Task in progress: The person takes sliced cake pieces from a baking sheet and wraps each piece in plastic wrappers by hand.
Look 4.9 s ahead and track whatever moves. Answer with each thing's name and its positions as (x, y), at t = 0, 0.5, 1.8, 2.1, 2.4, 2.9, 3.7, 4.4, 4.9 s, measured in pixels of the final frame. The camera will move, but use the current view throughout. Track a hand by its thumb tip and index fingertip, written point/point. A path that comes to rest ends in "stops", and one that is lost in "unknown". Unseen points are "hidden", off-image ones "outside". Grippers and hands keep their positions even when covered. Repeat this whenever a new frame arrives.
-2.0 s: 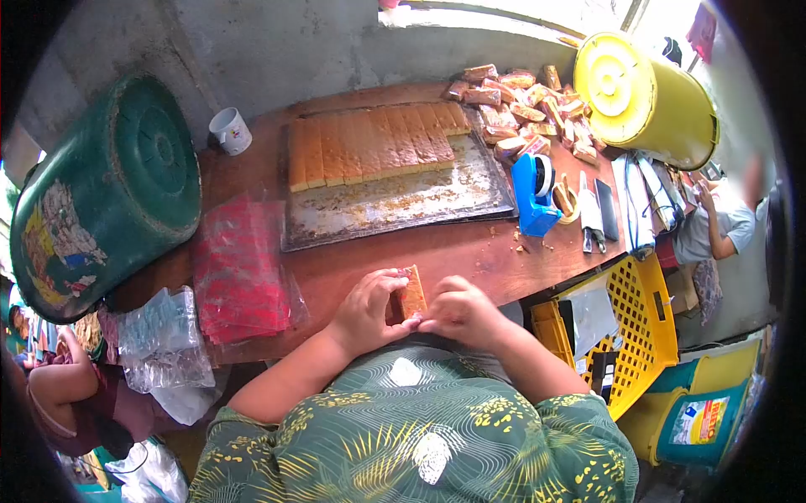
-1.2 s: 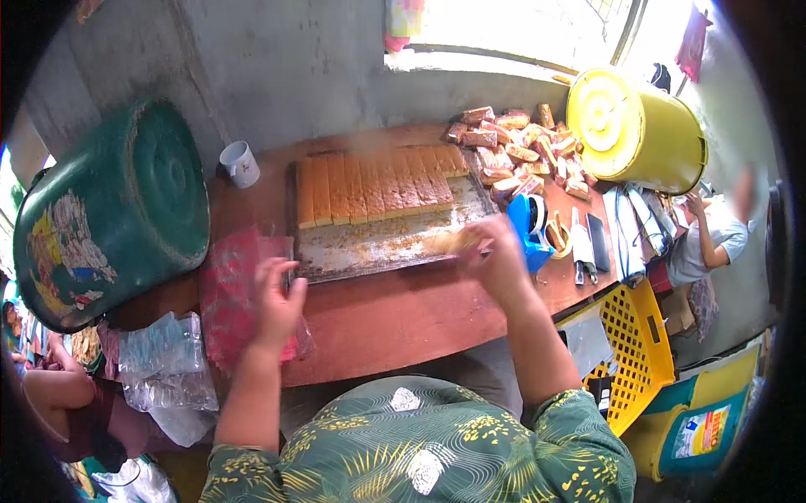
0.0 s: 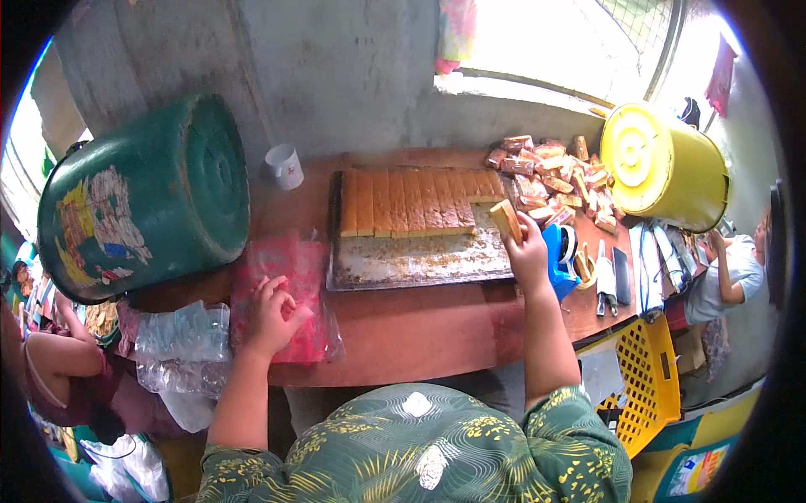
golden cake slice: (506, 221) (508, 291) (423, 327) (424, 328) (424, 328) (430, 333) (432, 331) (432, 340) (431, 332)
clear plastic wrapper: hidden (282, 292) (417, 311) (417, 301) (441, 297) (431, 328) (432, 327) (432, 339) (431, 331)
left hand: (303, 309)/(291, 312) (292, 309)/(290, 308) (404, 334)/(388, 300) (422, 291)/(418, 264) (433, 308)/(430, 292) (432, 336)/(444, 296) (407, 331)/(413, 319) (399, 351)/(401, 342) (416, 342)/(412, 320)
right hand: (503, 234)/(516, 216) (505, 307)/(518, 286) (436, 342)/(438, 309) (441, 388)/(432, 372) (450, 328)/(456, 323) (442, 338)/(445, 328) (456, 334)/(456, 328) (462, 351)/(457, 343) (446, 368)/(453, 339)

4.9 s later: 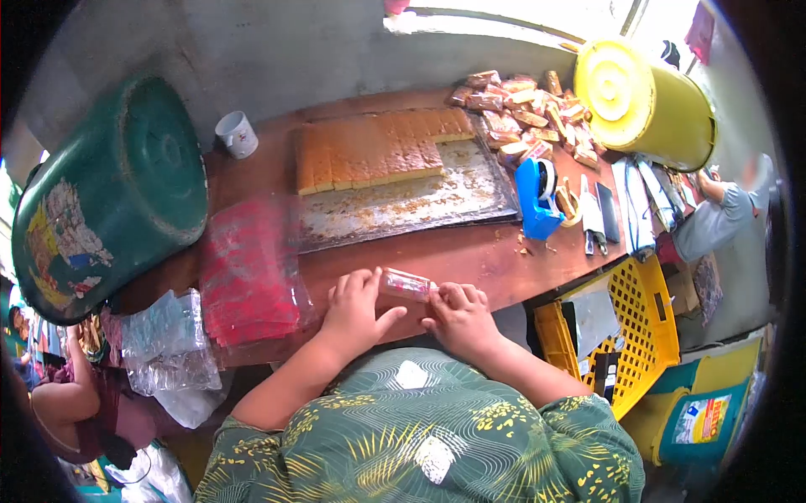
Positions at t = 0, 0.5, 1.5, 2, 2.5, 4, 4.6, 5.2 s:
golden cake slice: (405, 285) (421, 294) (424, 299) (420, 293) (505, 138) hidden hidden hidden
golden cake slice: (431, 157) (431, 157) (431, 157) (431, 157) (431, 157) (491, 230) (497, 229) (501, 227)
clear plastic wrapper: (405, 284) (421, 294) (424, 299) (420, 293) (505, 139) hidden hidden hidden
left hand: (390, 299)/(383, 275) (418, 322)/(424, 277) (425, 326)/(421, 281) (418, 294)/(418, 257) (384, 259)/(384, 242) (267, 287)/(249, 271) (259, 284)/(253, 289) (257, 286)/(255, 290)
right hand: (428, 323)/(431, 291) (434, 327)/(423, 319) (513, 248)/(517, 258) (420, 308)/(422, 261) (504, 165)/(515, 165) (488, 248)/(500, 225) (494, 244)/(507, 224) (501, 238)/(511, 220)

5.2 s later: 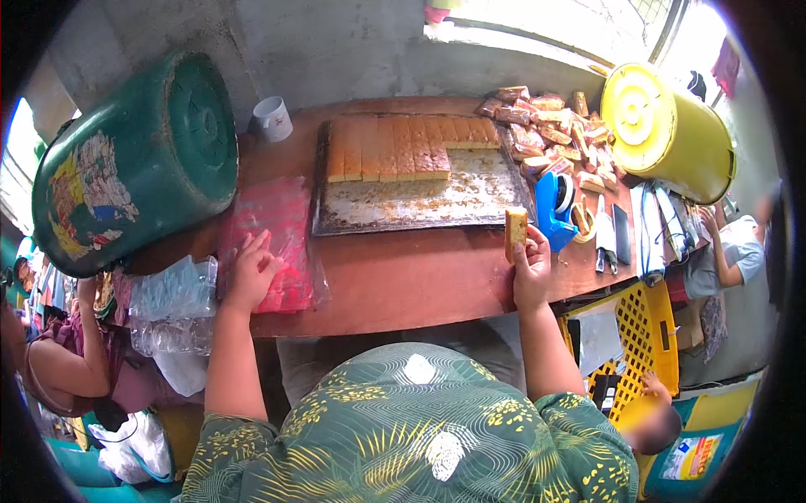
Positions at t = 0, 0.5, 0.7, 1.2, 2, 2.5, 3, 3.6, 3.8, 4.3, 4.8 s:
golden cake slice: (516, 233) (510, 236) (503, 230) (503, 208) (408, 273) (410, 272) (416, 273) stops
clear plastic wrapper: (275, 235) (276, 233) (260, 228) (382, 250) (399, 261) (405, 248) (416, 265) (419, 271) (419, 272) (414, 274) (416, 279)
left hand: (276, 262)/(273, 265) (280, 266)/(274, 267) (244, 218)/(250, 217) (415, 300)/(410, 292) (392, 308)/(371, 265) (398, 236)/(394, 213) (409, 279)/(416, 244) (378, 270)/(385, 260) (386, 277)/(397, 269) (380, 276)/(374, 270) (378, 277)/(379, 278)
right hand: (515, 242)/(526, 226) (506, 247)/(519, 230) (496, 248)/(507, 227) (496, 220)/(509, 210) (421, 288)/(412, 254) (432, 332)/(424, 323) (427, 271)/(427, 255) (448, 269)/(448, 266) (440, 276)/(440, 269) (447, 273)/(457, 264) (450, 280)/(445, 272)

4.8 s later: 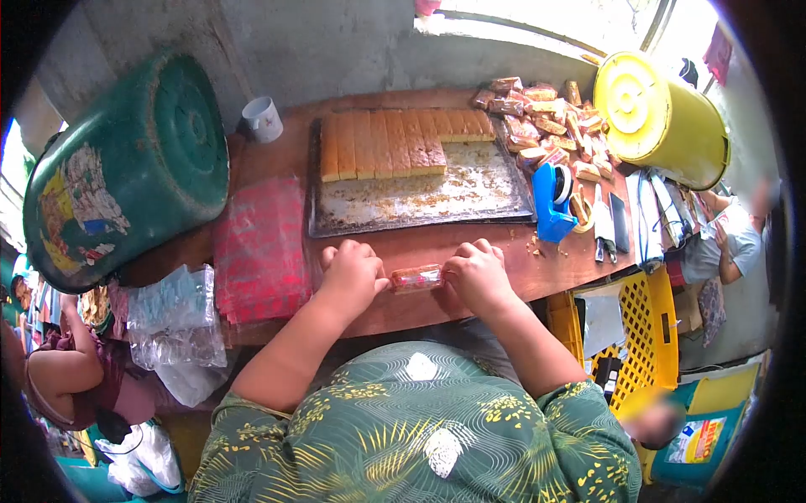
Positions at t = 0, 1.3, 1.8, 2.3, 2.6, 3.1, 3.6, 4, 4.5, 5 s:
golden cake slice: (417, 278) (437, 288) stops
clear plastic wrapper: (417, 278) (438, 288) stops
left hand: (379, 278)/(379, 279) (440, 315)/(436, 269) (438, 314)/(438, 268) unknown
right hand: (451, 277)/(446, 270) (562, 192)/(571, 172) (564, 197)/(569, 186) (561, 191)/(567, 186) (561, 193)/(562, 190) (568, 238)/(569, 238) (565, 230)/(561, 235) (567, 234)/(576, 238) (433, 319)/(429, 310) (432, 298)/(447, 278)

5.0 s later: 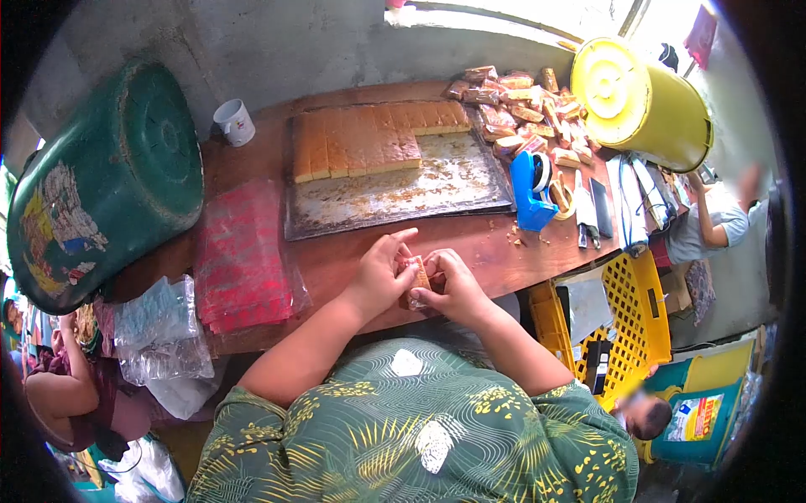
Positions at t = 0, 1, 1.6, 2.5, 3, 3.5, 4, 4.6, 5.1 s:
golden cake slice: (411, 150) (411, 150) (411, 150) (411, 150) (411, 150) (411, 150) (411, 150) (421, 144) (443, 157)
left hand: (412, 269)/(413, 233) (384, 246)/(385, 237) (385, 247)/(385, 241) (383, 246)/(383, 240) (384, 247)/(384, 241) (383, 247)/(384, 241) (384, 248)/(385, 242) (383, 248)/(383, 243) (372, 246)/(369, 249)
right hand: (413, 294)/(428, 272) (418, 150)/(418, 143) (411, 145)/(408, 146) (410, 135)/(411, 131) (407, 146)/(407, 143) (364, 190)/(363, 185) (380, 210)/(390, 202) (434, 157)/(439, 123) (443, 169)/(462, 147)

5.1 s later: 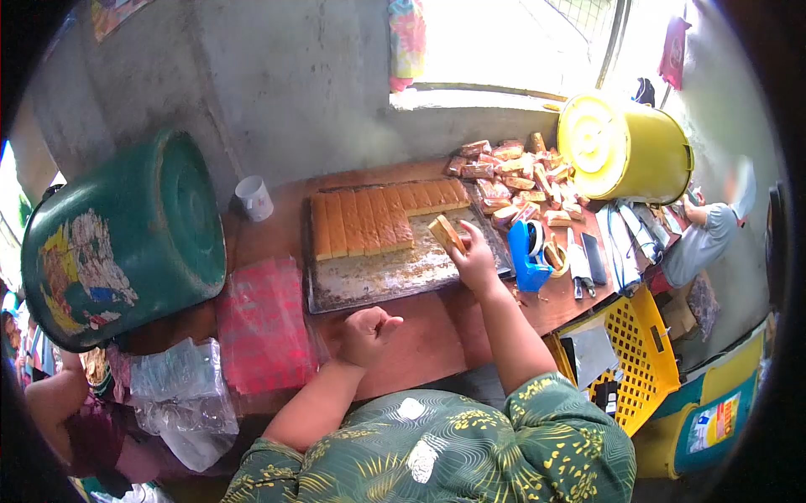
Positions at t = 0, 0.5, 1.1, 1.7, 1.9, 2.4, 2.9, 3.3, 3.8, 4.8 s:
golden cake slice: (447, 235) (493, 296) (489, 300) (489, 298) (488, 300) (407, 337) (410, 339) (410, 339) (421, 337) (418, 343)
clear plastic wrapper: (264, 323) (264, 323) (274, 320) (338, 306) (407, 331) (404, 332) (404, 332) (423, 311) (424, 336) (420, 341)
left hand: (390, 318)/(387, 321) (280, 344)/(268, 344) (285, 329)/(279, 333) (389, 331)/(384, 313) (436, 377)/(433, 346) (395, 375)/(375, 335) (391, 314)/(375, 282) (413, 320)/(405, 306) (411, 343)/(416, 308) (378, 350)/(372, 346)
right hand: (448, 245)/(463, 224) (491, 309)/(504, 287) (488, 313)/(499, 293) (490, 311)/(501, 291) (488, 314)/(500, 292) (420, 344)/(414, 320) (433, 385)/(426, 362) (435, 335)/(437, 331) (429, 338)/(430, 333) (440, 337)/(448, 330)

